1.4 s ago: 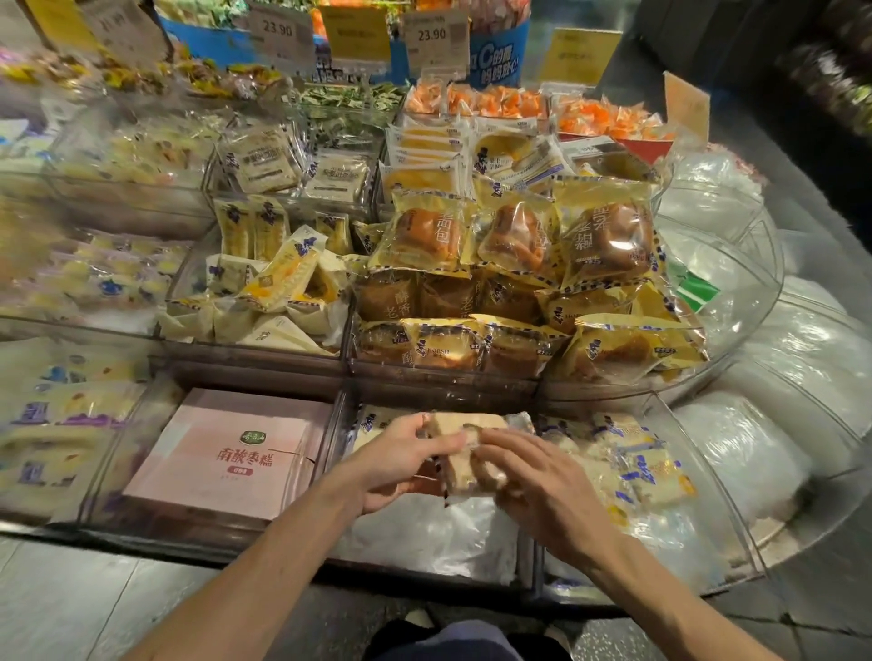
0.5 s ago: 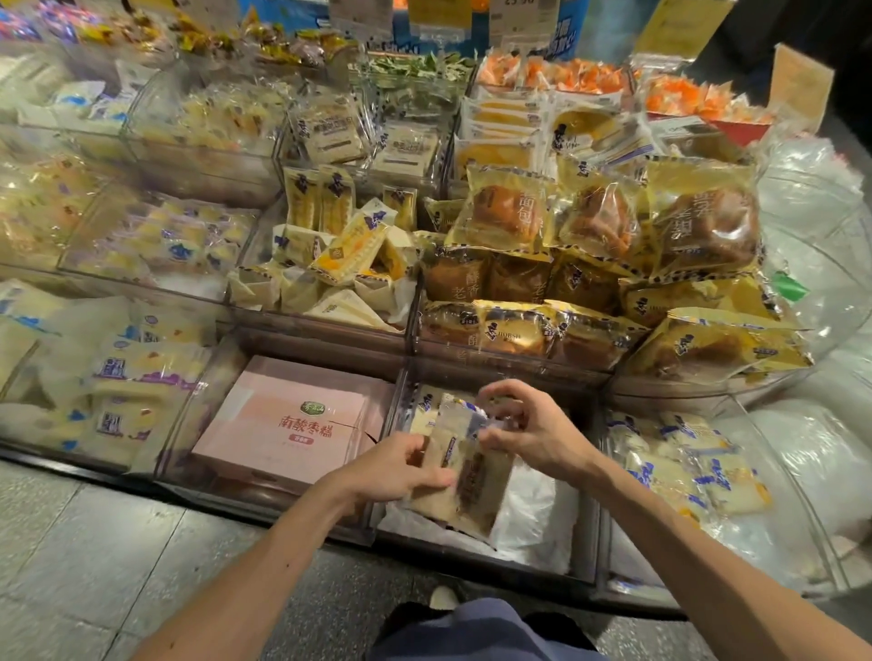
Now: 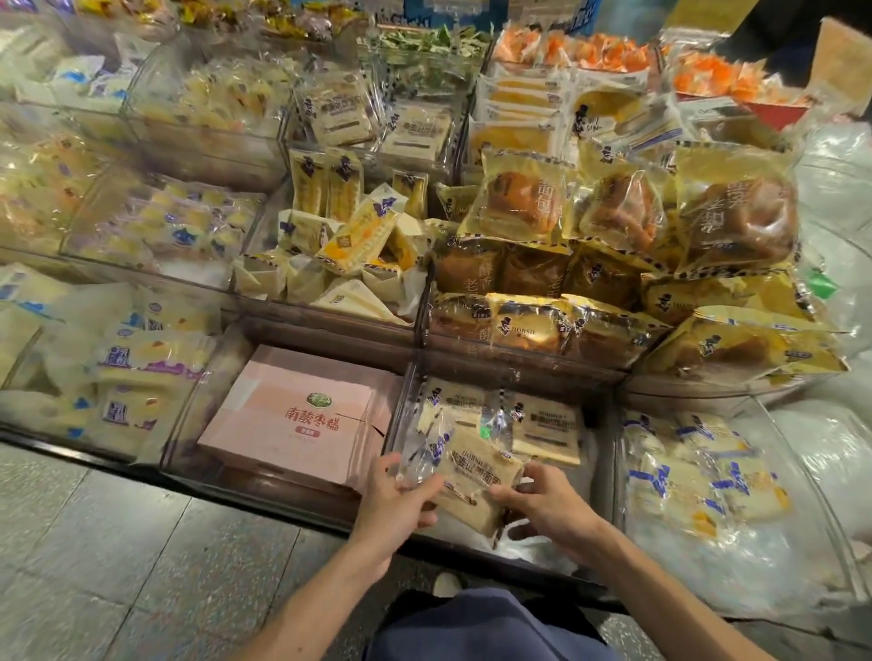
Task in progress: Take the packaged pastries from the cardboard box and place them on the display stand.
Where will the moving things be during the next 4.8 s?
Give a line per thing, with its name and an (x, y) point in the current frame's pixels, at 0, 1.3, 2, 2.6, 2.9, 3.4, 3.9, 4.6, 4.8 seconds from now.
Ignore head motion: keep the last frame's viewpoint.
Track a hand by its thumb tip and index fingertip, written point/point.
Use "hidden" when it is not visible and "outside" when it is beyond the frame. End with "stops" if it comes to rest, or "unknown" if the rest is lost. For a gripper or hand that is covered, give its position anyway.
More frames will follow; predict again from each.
square beige toast packet: (470, 480) (444, 488) stops
left hand: (450, 475)/(408, 451) (794, 529)/(756, 508) unknown
right hand: (487, 490)/(492, 483) (816, 659)/(823, 654) unknown

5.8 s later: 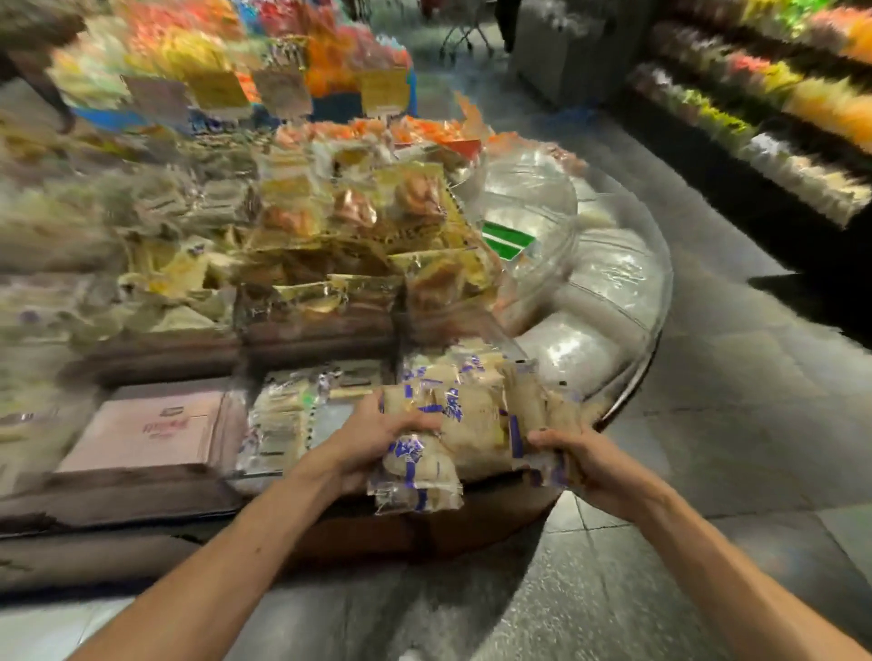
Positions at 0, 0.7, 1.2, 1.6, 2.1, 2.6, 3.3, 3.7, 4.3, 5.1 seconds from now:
bunch of yellow-and-blue pastry packets: (429, 450) (425, 426) (380, 430) (355, 442) (357, 439) (393, 401) (473, 364) (484, 354) (499, 378) (492, 385)
bunch of narrow blue-trimmed pastry packets: (542, 425) (507, 358) (516, 370) (457, 393) (441, 425) (490, 367) (528, 321) (544, 314) (594, 319) (587, 332)
left hand: (442, 433)/(419, 403) (433, 401)/(410, 408) (391, 406)/(374, 405) (366, 410)/(351, 416) (369, 405)/(349, 413) (394, 372)/(379, 384) (497, 323)/(458, 339) (488, 325)/(450, 323) (505, 392)/(517, 349) (503, 401)/(505, 397)
right hand: (521, 447)/(512, 439) (516, 377)/(490, 387) (505, 391)/(504, 386) (449, 426)/(449, 414) (442, 451)/(452, 424) (465, 391)/(471, 393) (532, 337)/(500, 341) (539, 324)/(512, 338) (603, 329)/(572, 336) (595, 340)/(560, 345)

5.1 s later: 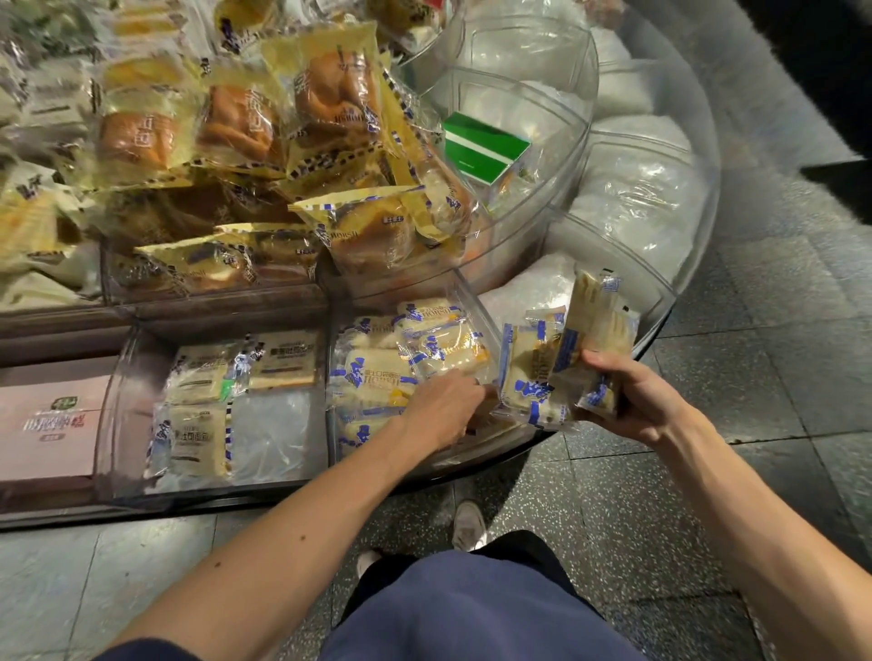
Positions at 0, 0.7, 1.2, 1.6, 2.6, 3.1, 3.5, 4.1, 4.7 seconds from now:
bunch of yellow-and-blue pastry packets: (456, 375) (443, 346) stops
bunch of narrow blue-trimmed pastry packets: (583, 352) (538, 376) (568, 345) (544, 353) (422, 364) (332, 369) (331, 391) (530, 324) (741, 230)
yellow-and-blue pastry packet: (531, 371) (491, 406) (429, 385) (373, 327) (353, 327) stops
small white pastry packet: hidden hidden hidden hidden (381, 368) (251, 386) (251, 410) (423, 326) (604, 280)
left hand: (468, 401)/(471, 393) (478, 392)/(467, 354) (417, 376)/(426, 347) (393, 319)/(374, 308) (373, 375)/(382, 360) (208, 389)/(244, 382) (245, 434)/(238, 377) (416, 352)/(430, 303) (615, 241)/(622, 255)
right hand: (593, 372)/(545, 350) (541, 411)/(503, 394) (566, 372)/(525, 350) (531, 379)/(496, 363) (421, 393)/(391, 384) (311, 400)/(319, 401) (312, 422)/(327, 420) (516, 353)/(510, 349) (732, 249)/(706, 255)

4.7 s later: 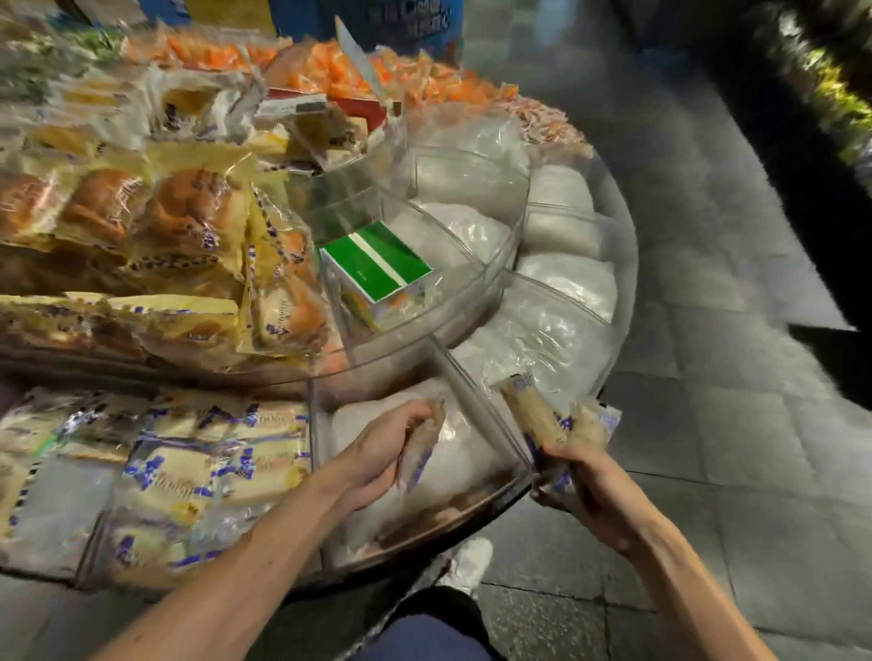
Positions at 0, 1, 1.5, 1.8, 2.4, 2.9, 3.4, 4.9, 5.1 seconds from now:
bunch of narrow blue-trimmed pastry packets: (559, 433) (572, 297) (582, 238) (594, 236) (598, 231) (613, 244) (621, 207) (595, 189) (598, 185)
small white pastry packet: (420, 444) (496, 330) (532, 262) (539, 254) stops
small white pastry packet: (529, 406) (549, 282) (569, 227) (581, 222) (585, 216) (594, 238) (616, 228) (550, 241) (552, 244)
left hand: (434, 408)/(441, 424) (499, 336)/(484, 325) (539, 262)/(522, 259) (532, 262)/(520, 257) (528, 274)/(522, 270) (567, 237)/(561, 257) (601, 269)/(577, 259) (537, 266)/(539, 269) (559, 207)/(553, 220)
right hand: (536, 454)/(528, 446) (571, 312)/(563, 327) (578, 253)/(569, 262) (591, 251)/(586, 259) (594, 242)/(584, 254) (605, 266)/(588, 269) (610, 226)/(588, 233) (591, 211)/(578, 223) (596, 216)/(586, 217)

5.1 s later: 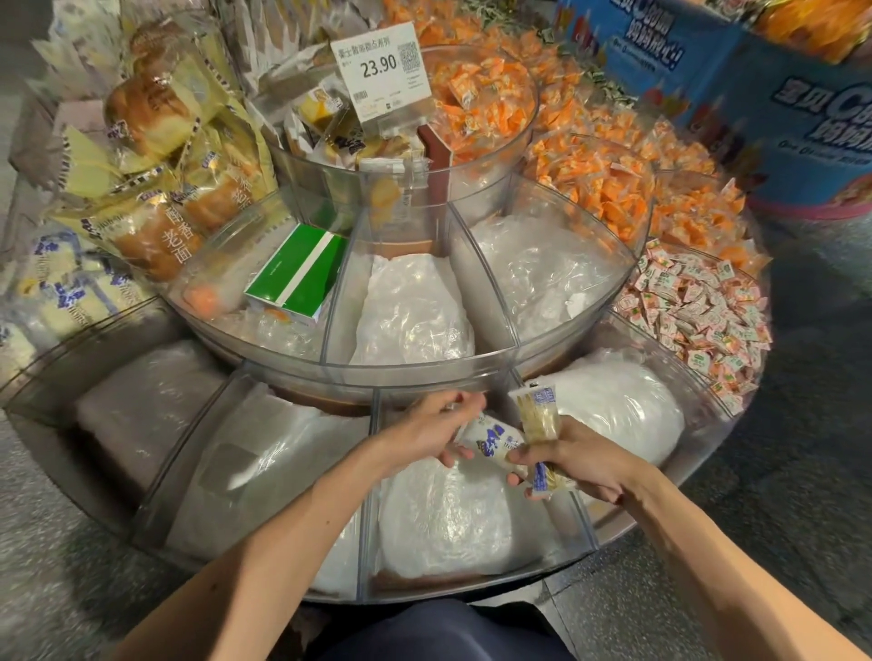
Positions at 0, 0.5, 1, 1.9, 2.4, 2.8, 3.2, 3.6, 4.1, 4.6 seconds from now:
bunch of narrow blue-trimmed pastry packets: (538, 433) (566, 426) (574, 452) (499, 414) (479, 435) (476, 439) (475, 442) (370, 539) hidden hidden
small white pastry packet: (428, 426) (421, 438) (413, 451) (413, 451) (413, 451) (413, 451) (413, 451) (413, 451) hidden hidden
small white pastry packet: (490, 436) (478, 408) (485, 410) (480, 409) (478, 409) (478, 409) (478, 409) (478, 409) hidden hidden
left hand: (484, 401)/(484, 410) (475, 397)/(471, 388) (490, 410)/(470, 387) (475, 423)/(481, 398) (467, 427)/(468, 418) (467, 435)/(467, 424) (460, 427)/(462, 411) (56, 461)/(11, 514) unknown
right hand: (511, 461)/(506, 449) (536, 442)/(548, 429) (555, 452)/(560, 441) (507, 432)/(501, 413) (503, 441)/(505, 421) (510, 445)/(498, 412) (499, 446)/(500, 435) (120, 529)/(155, 496) outside outside

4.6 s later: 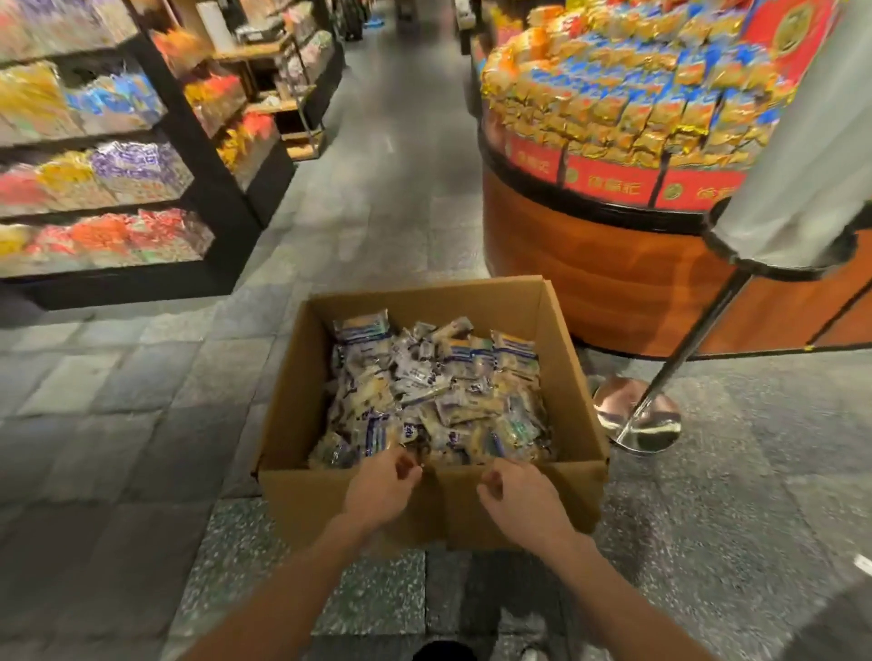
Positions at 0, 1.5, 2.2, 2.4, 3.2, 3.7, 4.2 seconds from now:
pale yellow pastry packet with blue trim: hidden (368, 412) (355, 362) (376, 347) outside outside hidden
square toast packet with striped edge: hidden (380, 429) (357, 383) (370, 366) outside outside hidden
bunch of small white pastry packets: hidden (415, 387) (425, 368) (443, 357) outside hidden hidden
left hand: (420, 464)/(417, 462) (373, 402)/(354, 409) (363, 362)/(357, 354) (385, 331)/(383, 336) outside unknown
right hand: (478, 480)/(481, 478) (402, 403)/(431, 382) (412, 375)/(432, 373) (431, 374)/(439, 370) outside unknown

